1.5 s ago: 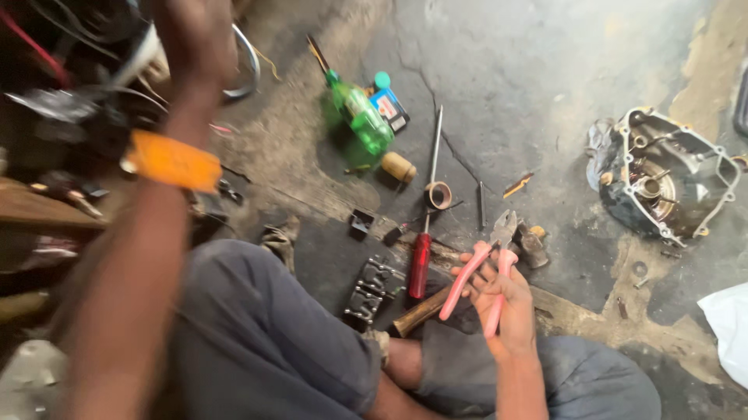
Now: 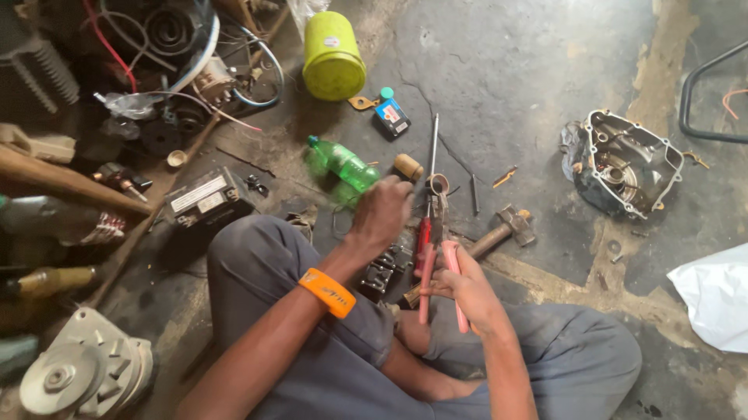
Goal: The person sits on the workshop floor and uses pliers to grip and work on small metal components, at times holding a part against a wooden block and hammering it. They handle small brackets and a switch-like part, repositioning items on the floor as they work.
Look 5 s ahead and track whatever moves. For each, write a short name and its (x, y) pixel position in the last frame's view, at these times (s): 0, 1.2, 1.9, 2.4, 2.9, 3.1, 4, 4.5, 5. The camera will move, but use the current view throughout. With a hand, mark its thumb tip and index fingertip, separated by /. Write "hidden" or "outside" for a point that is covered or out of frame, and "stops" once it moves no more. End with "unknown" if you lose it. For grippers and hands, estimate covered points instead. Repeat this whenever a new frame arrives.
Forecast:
pink-handled pliers: (439, 247) (447, 243) (438, 211) (408, 228) (446, 240) (453, 238) (481, 241) (450, 243) (448, 247)
thin wire piece: (337, 219) (345, 218) hidden hidden (429, 214) (437, 211) (432, 205) (433, 190) (430, 192)
left hand: (415, 195)/(412, 192) (429, 219)/(432, 209) (424, 205)/(417, 207) (401, 168)/(406, 165) (441, 224)/(416, 221) (442, 226)/(409, 214) (439, 209)/(411, 214) (429, 189)/(424, 199) (429, 192)/(425, 199)
right hand: (442, 275)/(433, 244) (444, 260)/(448, 237) (433, 208)/(439, 198) (401, 247)/(402, 229) (439, 260)/(437, 248) (449, 260)/(443, 238) (475, 250)/(471, 240) (451, 266)/(445, 241) (449, 268)/(442, 244)

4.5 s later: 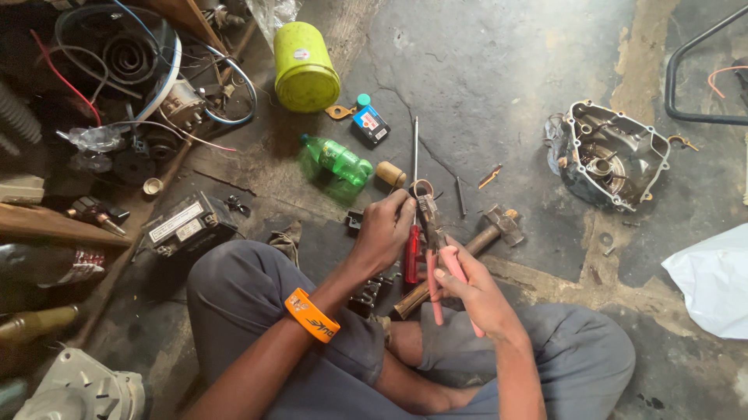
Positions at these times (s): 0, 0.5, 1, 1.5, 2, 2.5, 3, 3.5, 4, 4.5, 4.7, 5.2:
pink-handled pliers: (439, 249) (437, 253) (457, 258) (463, 269) stops
thin wire piece: (416, 198) (413, 200) (410, 204) (406, 223) (434, 211) (425, 275) (429, 283) (434, 278) hidden hidden hidden hidden
small black component with lead: hidden hidden hidden hidden (388, 232) (388, 232) (388, 231) (389, 229) (389, 228) (425, 245) (432, 259) (469, 243)
left hand: (411, 198)/(408, 207) (412, 201)/(409, 208) (405, 196)/(404, 204) (399, 195)/(405, 202) (378, 171)/(375, 182) (375, 196)/(390, 190) (383, 212)/(401, 205) (379, 223)/(380, 215) (385, 228)/(384, 222) (413, 248)/(411, 238) (425, 257)/(424, 250) (387, 241)/(379, 230)
right hand: (440, 274)/(434, 248) (438, 277)/(431, 251) (449, 280)/(461, 246) (417, 265)/(416, 245) (510, 252)/(499, 256) (454, 285)/(449, 291) (449, 282)/(441, 282) (448, 279)/(443, 275) (443, 278)/(441, 271) (435, 270)/(441, 238) (426, 271)/(420, 260) (462, 252)/(454, 233)

